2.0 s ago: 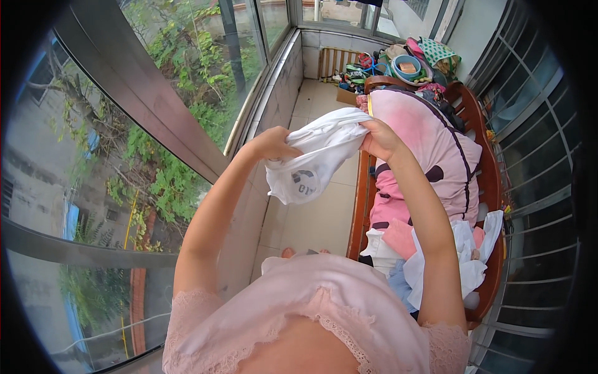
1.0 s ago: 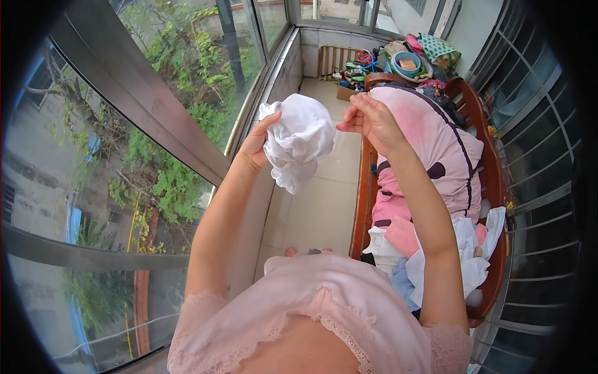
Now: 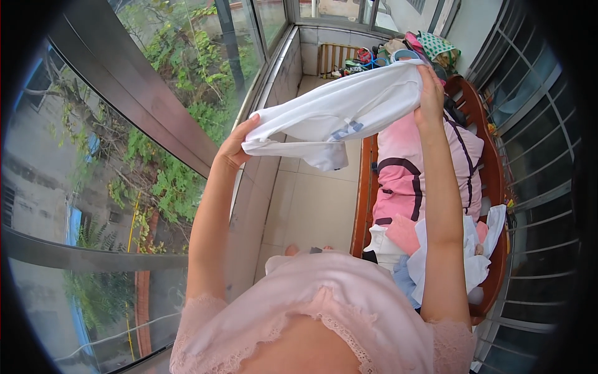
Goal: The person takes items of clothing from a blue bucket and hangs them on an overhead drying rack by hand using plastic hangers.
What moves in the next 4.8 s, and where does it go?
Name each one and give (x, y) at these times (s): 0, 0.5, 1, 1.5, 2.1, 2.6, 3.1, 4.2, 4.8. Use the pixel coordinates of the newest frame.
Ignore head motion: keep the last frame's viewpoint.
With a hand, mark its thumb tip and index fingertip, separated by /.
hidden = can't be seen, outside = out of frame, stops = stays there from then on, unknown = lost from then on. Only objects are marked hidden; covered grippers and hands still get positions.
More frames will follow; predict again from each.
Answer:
white tank top with lettering: (341, 117) (353, 126) (352, 120) (323, 135) (333, 149) (329, 136) (309, 161) (336, 150) (330, 129)
left hand: (252, 113)/(267, 115) (294, 147)/(290, 141) (250, 123)/(252, 124) (326, 83)/(338, 66) (292, 122)/(288, 116) (299, 93)/(299, 66) (250, 39)/(270, 32) (277, 114)/(280, 117) (254, 58)/(275, 58)
right hand: (422, 65)/(415, 61) (415, 70)/(408, 69) (456, 86)/(450, 80) (349, 133)/(352, 118) (376, 101)/(372, 94) (346, 106)/(333, 100) (337, 166)/(337, 157) (418, 63)/(388, 54) (416, 72)/(389, 72)

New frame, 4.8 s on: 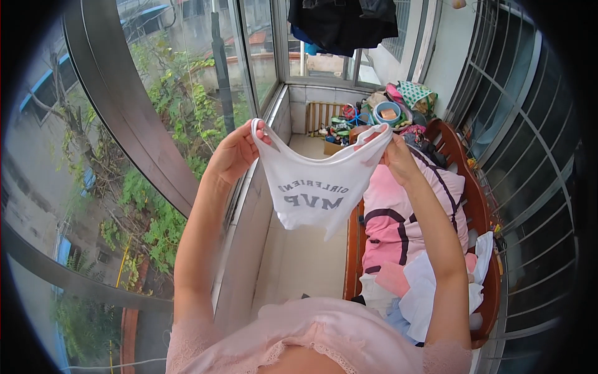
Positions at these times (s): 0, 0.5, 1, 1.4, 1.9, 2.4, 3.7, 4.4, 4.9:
white tank top with lettering: (316, 187) (296, 194) (298, 204) (307, 197) (290, 200) (286, 203) (311, 224) (306, 240) (310, 231)
blue clothes hanger: hidden outside hidden outside (387, 78) (368, 154) (318, 192) (313, 199) (309, 181)
left hand: (250, 123)/(268, 124) (271, 86)/(285, 88) (293, 84)/(310, 91) (295, 92)/(312, 98) (275, 121)/(288, 120) (294, 139)/(303, 140) (260, 179)/(261, 184) (264, 193)/(267, 197) (244, 175)/(246, 178)
right hand: (389, 128)/(366, 131) (391, 94)/(390, 80) unknown

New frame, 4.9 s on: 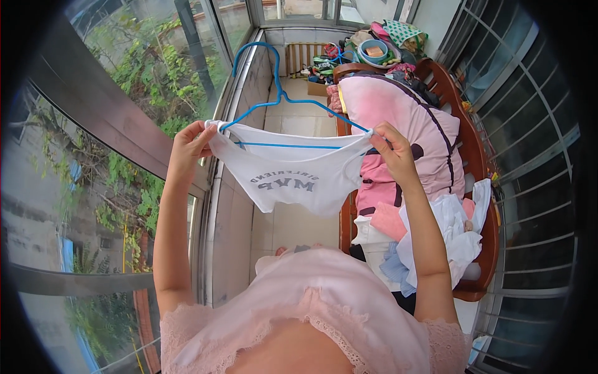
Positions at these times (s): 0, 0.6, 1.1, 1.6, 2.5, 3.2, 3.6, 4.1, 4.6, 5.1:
white tank top with lettering: (292, 176) (303, 182) (297, 192) (299, 176) (294, 25) outside outside outside (317, 2) (330, 52)
blue clothes hanger: (286, 122) (304, 139) (313, 148) (304, 123) hidden hidden hidden hidden hidden hidden
left hand: (213, 125)/(217, 127) (247, 146)/(246, 151) (257, 157)/(252, 158) (244, 136)/(244, 144) (243, 18)/(243, 20) unknown
right hand: (370, 139)/(372, 141) (377, 153)/(377, 157) (377, 153)/(378, 148) (381, 119)/(380, 104) outside unknown

